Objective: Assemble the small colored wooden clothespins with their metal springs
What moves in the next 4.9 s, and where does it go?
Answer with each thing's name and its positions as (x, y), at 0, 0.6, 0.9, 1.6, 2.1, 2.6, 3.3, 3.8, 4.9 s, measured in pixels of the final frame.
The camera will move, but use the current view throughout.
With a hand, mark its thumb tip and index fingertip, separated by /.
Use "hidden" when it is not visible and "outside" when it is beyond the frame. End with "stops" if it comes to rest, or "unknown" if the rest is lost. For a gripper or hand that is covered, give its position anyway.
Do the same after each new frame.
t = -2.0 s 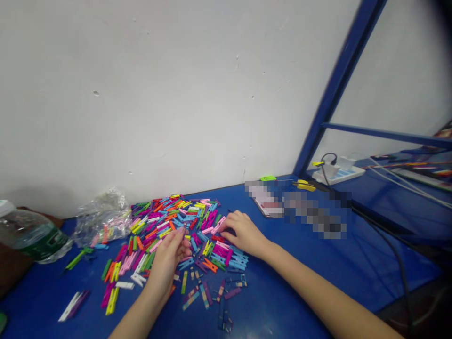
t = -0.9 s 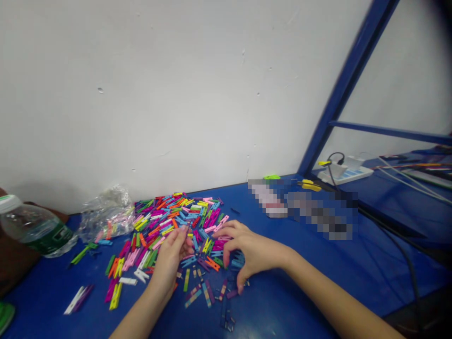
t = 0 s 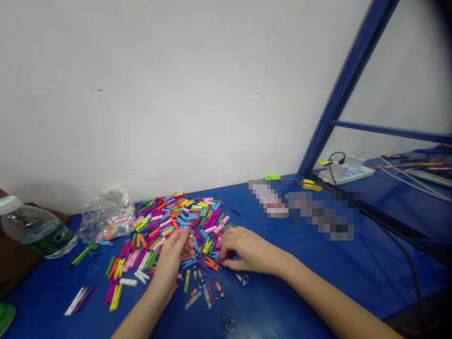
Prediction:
purple wooden clothespin piece: (221, 263) (214, 245) (213, 249) (215, 249) (213, 248) (212, 244) (210, 244) (211, 246) (212, 248)
left hand: (192, 231)/(192, 237) (210, 244)/(211, 249) (213, 247)/(212, 251) (216, 253)/(214, 254) (216, 255)/(216, 256) (213, 252)/(216, 254) (210, 251)/(214, 254) (210, 250)/(213, 251) (213, 254)/(215, 248)
right hand: (225, 267)/(222, 263) (222, 250)/(217, 247) (220, 253)/(217, 250) (216, 252)/(222, 237) (214, 249)/(212, 237) (212, 239)/(213, 236) (214, 242)/(212, 236) (220, 230)/(220, 228) (218, 248)/(217, 246)

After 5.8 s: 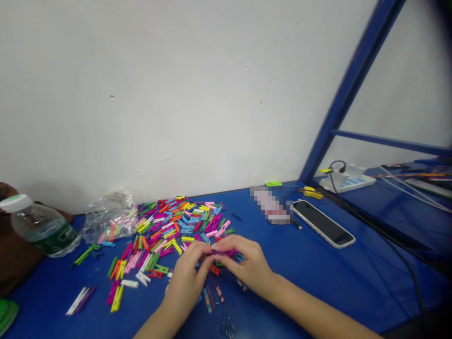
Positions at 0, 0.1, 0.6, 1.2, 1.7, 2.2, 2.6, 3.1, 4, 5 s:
left hand: (212, 256)/(216, 255) (212, 256)/(216, 254) (210, 256)/(208, 244) (212, 258)/(205, 247) (214, 258)/(204, 247) (213, 257)/(206, 243) (214, 257)/(209, 244) (214, 257)/(210, 234) (210, 250)/(204, 241) (202, 243)/(209, 265)
right hand: (217, 258)/(217, 254) (218, 255)/(217, 252) (217, 250)/(219, 247) (218, 253)/(217, 251) (215, 254)/(220, 247) (215, 255)/(222, 247) (213, 262)/(221, 252) (212, 262)/(221, 254) (216, 247)/(223, 268) (218, 250)/(219, 272)

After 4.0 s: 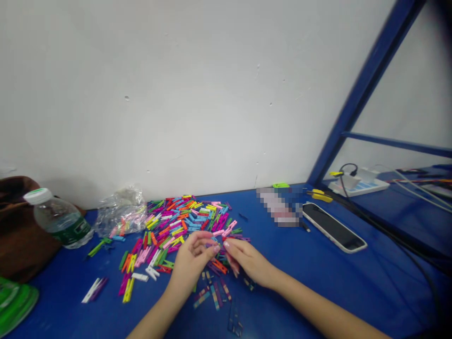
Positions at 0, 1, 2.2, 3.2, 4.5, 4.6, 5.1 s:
purple wooden clothespin piece: (220, 245) (216, 248) (217, 252) (221, 265) (229, 282) stops
left hand: (219, 247)/(212, 239) (210, 240)/(217, 262) (212, 241)/(217, 267) (222, 248)/(228, 264) (232, 264)/(224, 291) stops
right hand: (224, 245)/(230, 265) (226, 248)/(226, 269) (226, 252)/(225, 274) (219, 286)/(214, 254) (222, 311)/(232, 274) (221, 309)/(231, 274) (220, 302)/(230, 275)

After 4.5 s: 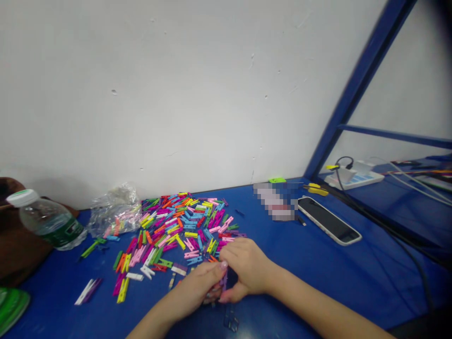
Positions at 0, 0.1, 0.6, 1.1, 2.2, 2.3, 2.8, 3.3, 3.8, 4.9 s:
purple wooden clothespin piece: (224, 280) (224, 280) (224, 278) (223, 266) (224, 258) (224, 259) (224, 256) (221, 253) (220, 249) hidden
left hand: (226, 262)/(218, 289) (227, 263)/(218, 289) (227, 263)/(217, 289) (228, 261)/(220, 287) (228, 263)/(222, 286) (228, 262)/(225, 284) (227, 261)/(235, 277) (226, 258)/(222, 277) (221, 258)/(218, 265) (208, 247)/(210, 246)
right hand: (217, 309)/(227, 271) (215, 307)/(227, 271) (215, 300)/(225, 272) (216, 295)/(225, 265) (222, 248)/(232, 267) (222, 248)/(232, 267) (222, 246)/(228, 266) (220, 244)/(230, 261) (220, 243)/(228, 256) (232, 228)/(234, 231)

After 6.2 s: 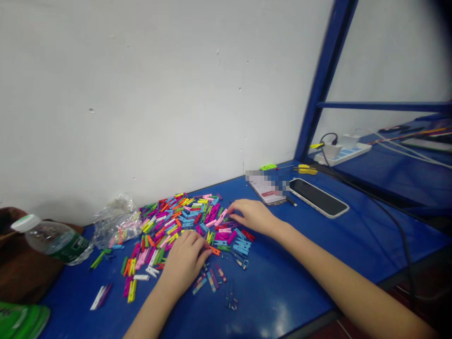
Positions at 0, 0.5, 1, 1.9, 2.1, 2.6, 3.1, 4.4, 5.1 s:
dark purple wooden clothespin piece: hidden hidden hidden hidden hidden hidden (220, 226) (216, 242) (214, 239)
left hand: (211, 252)/(209, 251) (214, 258)/(211, 261) (213, 256)/(210, 260) (223, 260)/(224, 254) (222, 260)/(224, 258) (221, 252)/(220, 254) (217, 244)/(215, 239) (215, 246)/(216, 247) (214, 241)/(214, 242)
right hand: (231, 217)/(228, 215) (230, 281)/(224, 273) (230, 284)/(229, 278) (225, 233)/(220, 231) (224, 234)/(219, 232) (223, 228)/(214, 225) (219, 231)/(221, 228) (218, 246)/(218, 242) (216, 239)/(221, 241)

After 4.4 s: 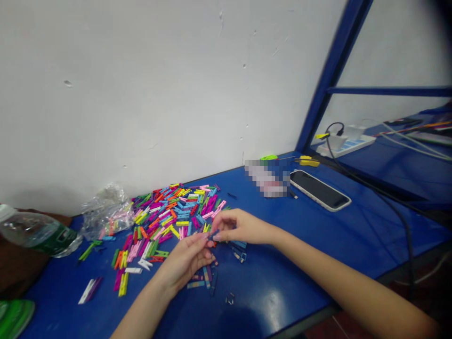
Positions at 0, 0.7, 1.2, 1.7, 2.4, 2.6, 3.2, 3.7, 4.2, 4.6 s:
left hand: (211, 239)/(212, 241) (209, 234)/(210, 235) (206, 235)/(204, 230) (206, 239)/(204, 232) (206, 240)/(204, 233) (205, 239)/(203, 231) (208, 244)/(207, 232) (206, 242)/(204, 228) (205, 240)/(201, 235) (207, 242)/(197, 239)

